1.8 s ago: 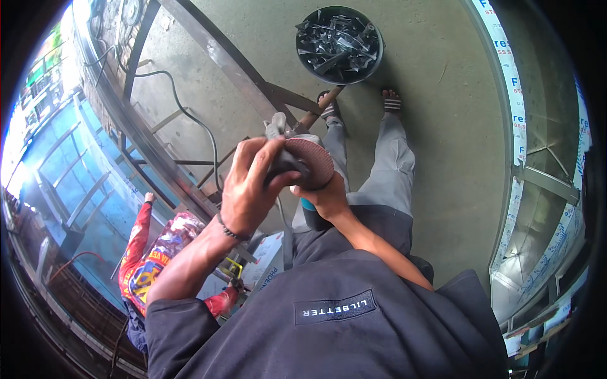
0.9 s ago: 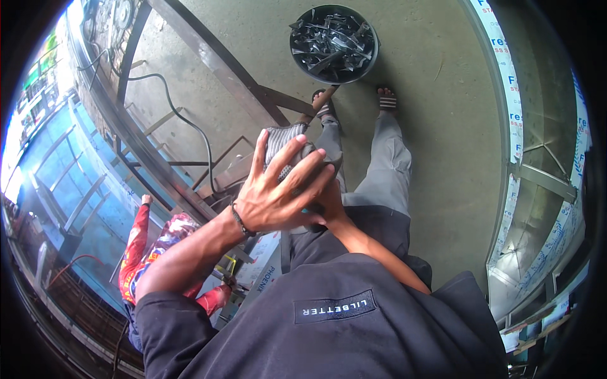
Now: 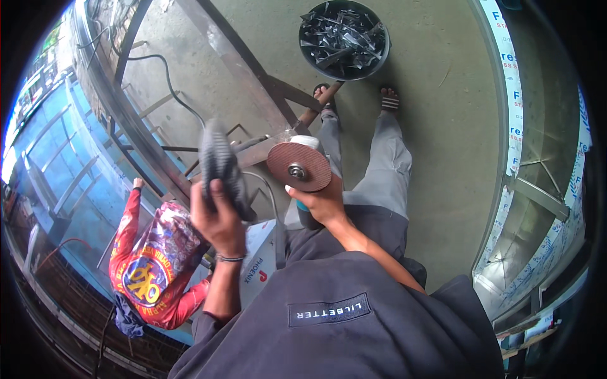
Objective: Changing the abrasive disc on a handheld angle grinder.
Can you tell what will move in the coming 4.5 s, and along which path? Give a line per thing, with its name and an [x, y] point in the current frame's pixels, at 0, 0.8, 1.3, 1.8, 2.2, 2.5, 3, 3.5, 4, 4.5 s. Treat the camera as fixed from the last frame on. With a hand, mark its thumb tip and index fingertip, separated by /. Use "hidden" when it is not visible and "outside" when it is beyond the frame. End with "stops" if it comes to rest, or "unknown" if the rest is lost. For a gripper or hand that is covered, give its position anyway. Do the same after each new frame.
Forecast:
teal angle grinder: [305, 192] [312, 191] [312, 189] [335, 191] [353, 214] [351, 212] [352, 213] [355, 218] [332, 199] [330, 199]
reddish-brown abrasive disc: [298, 168] [314, 162] [313, 159] [367, 196] [389, 224] [382, 219] [383, 221] [388, 228] [351, 203] [345, 203]
grey work glove: [221, 169] [249, 170] [251, 171] hidden hidden hidden hidden hidden hidden hidden
left hand: [223, 180]/[220, 176] [308, 184]/[303, 160] [305, 174]/[286, 153] [331, 219]/[314, 185] [332, 226]/[322, 194] [329, 228]/[329, 209] [338, 239]/[334, 208] [333, 234]/[339, 204] [332, 233]/[341, 204] [333, 231]/[344, 206]
right hand: [291, 188]/[300, 164] [293, 187]/[302, 154] [293, 182]/[301, 156] [317, 209]/[320, 186] [339, 225]/[347, 208] [328, 216]/[332, 200] [328, 213]/[332, 198] [332, 229]/[380, 194] [304, 197]/[366, 136] [321, 208]/[314, 133]

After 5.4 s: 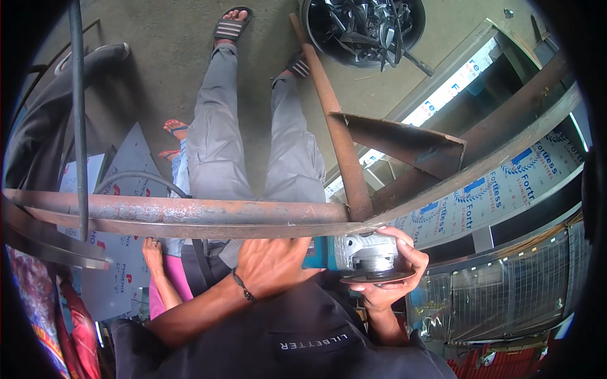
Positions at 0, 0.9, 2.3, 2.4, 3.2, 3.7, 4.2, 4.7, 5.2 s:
teal angle grinder: [328, 252] [331, 251] [337, 249] [337, 250] [337, 251] [338, 255] [342, 257] [346, 255] [345, 252]
left hand: [316, 268]/[309, 222] [314, 265]/[310, 223] [336, 264]/[320, 218] [336, 264]/[320, 218] [344, 264]/[323, 225] [344, 262]/[328, 226] [342, 267]/[331, 229] [348, 273]/[328, 231] [346, 269]/[325, 225]
right hand: [341, 292]/[403, 241] [339, 294]/[407, 241] [388, 278]/[411, 265] [392, 279]/[416, 265] [382, 291]/[397, 274] [403, 282]/[417, 273] [405, 290]/[422, 263] [389, 268]/[403, 240] [390, 261]/[401, 239]

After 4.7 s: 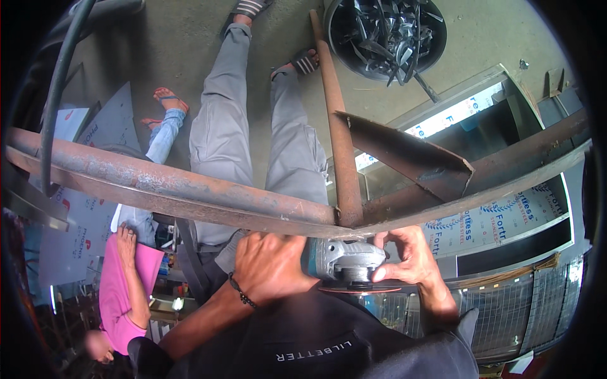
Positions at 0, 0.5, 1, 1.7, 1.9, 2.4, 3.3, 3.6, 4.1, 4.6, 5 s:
teal angle grinder: [320, 259] [319, 255] [321, 243] [315, 233] [320, 245] [318, 248] [321, 258] [321, 258] [319, 256] [299, 213] [313, 228]
reddish-brown abrasive disc: [359, 288] [359, 284] [361, 277] [356, 260] [360, 276] [360, 281] [362, 289] [359, 290] [356, 286] [350, 273] [356, 256]
left hand: [317, 277]/[303, 231] [316, 273]/[301, 225] [331, 267]/[295, 210] [334, 266]/[298, 208] [338, 272]/[297, 214] [330, 274]/[301, 217] [321, 275]/[304, 228] [317, 275]/[301, 234] [316, 274]/[300, 229] [308, 241]/[296, 199] [303, 232]/[299, 193]
right hand: [363, 279]/[381, 253] [366, 272]/[378, 252] [377, 277]/[388, 274] [392, 289]/[412, 269] [386, 286]/[401, 275] [385, 299]/[394, 280] [385, 301]/[400, 273] [383, 295]/[394, 284] [384, 297]/[395, 281] [376, 264]/[390, 246] [375, 248]/[386, 225]

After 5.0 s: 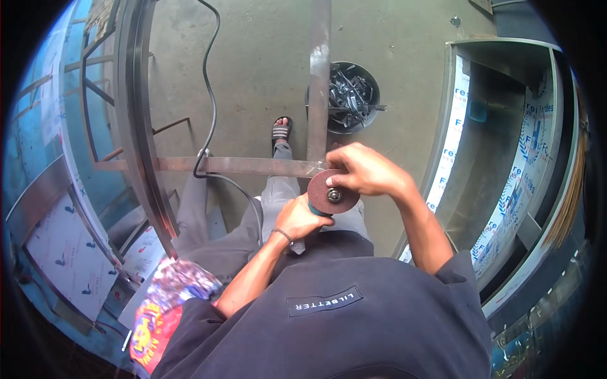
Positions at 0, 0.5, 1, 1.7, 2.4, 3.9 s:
teal angle grinder: [320, 203] [321, 209] [322, 213] [320, 223] [328, 232] [327, 230]
reddish-brown abrasive disc: [333, 192] [333, 195] [335, 199] [356, 218] [370, 235] [366, 232]
left hand: [330, 224]/[323, 205] [331, 225]/[323, 211] [328, 223]/[322, 204] [324, 246]/[306, 218] [323, 252]/[309, 231] [318, 251]/[306, 224]
right hand: [332, 177]/[337, 167] [331, 177]/[336, 169] [319, 220]/[320, 200] [311, 228]/[317, 208] [315, 235]/[320, 214] [314, 233]/[316, 215]

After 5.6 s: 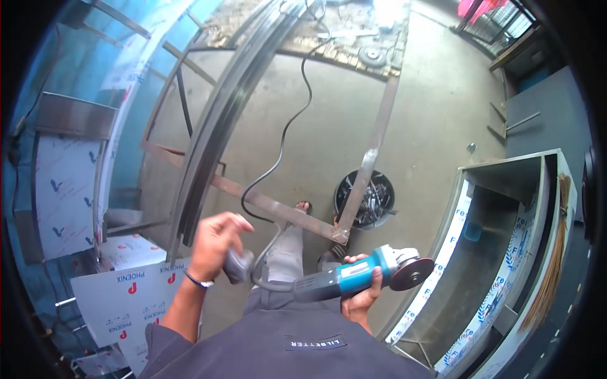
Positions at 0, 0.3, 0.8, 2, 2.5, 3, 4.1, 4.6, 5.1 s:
teal angle grinder: [360, 275] [433, 281] [427, 368] [320, 376] outside outside outside outside outside
reddish-brown abrasive disc: [412, 274] [483, 308] outside outside outside outside hidden hidden outside
grey work glove: [238, 265] [179, 123] [269, 14] hidden hidden [266, 7] [266, 7] [266, 7] hidden
grey grinding disc: [374, 56] [374, 56] [374, 56] hidden hidden hidden [379, 56] outside hidden
left hand: [242, 219]/[248, 230] [165, 86]/[181, 84] [268, 2]/[263, 0] outside unknown
right hand: [380, 267]/[359, 257] [473, 290]/[456, 261] outside/[455, 356] outside outside outside outside outside outside

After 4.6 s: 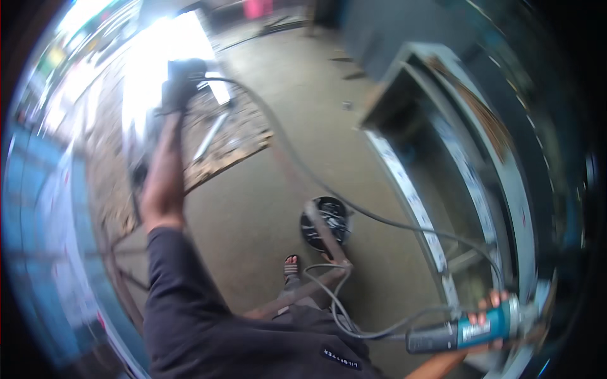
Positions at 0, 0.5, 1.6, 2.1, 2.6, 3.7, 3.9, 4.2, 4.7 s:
teal angle grinder: [482, 327] [458, 367] outside outside outside hidden hidden hidden hidden
reddish-brown abrasive disc: [544, 317] [470, 377] outside outside outside hidden hidden hidden hidden
grey grinding disc: [189, 74] hidden [462, 372] outside outside hidden hidden hidden hidden
right hand: [494, 342]/[507, 290] [460, 374]/[472, 352] outside outside outside unknown

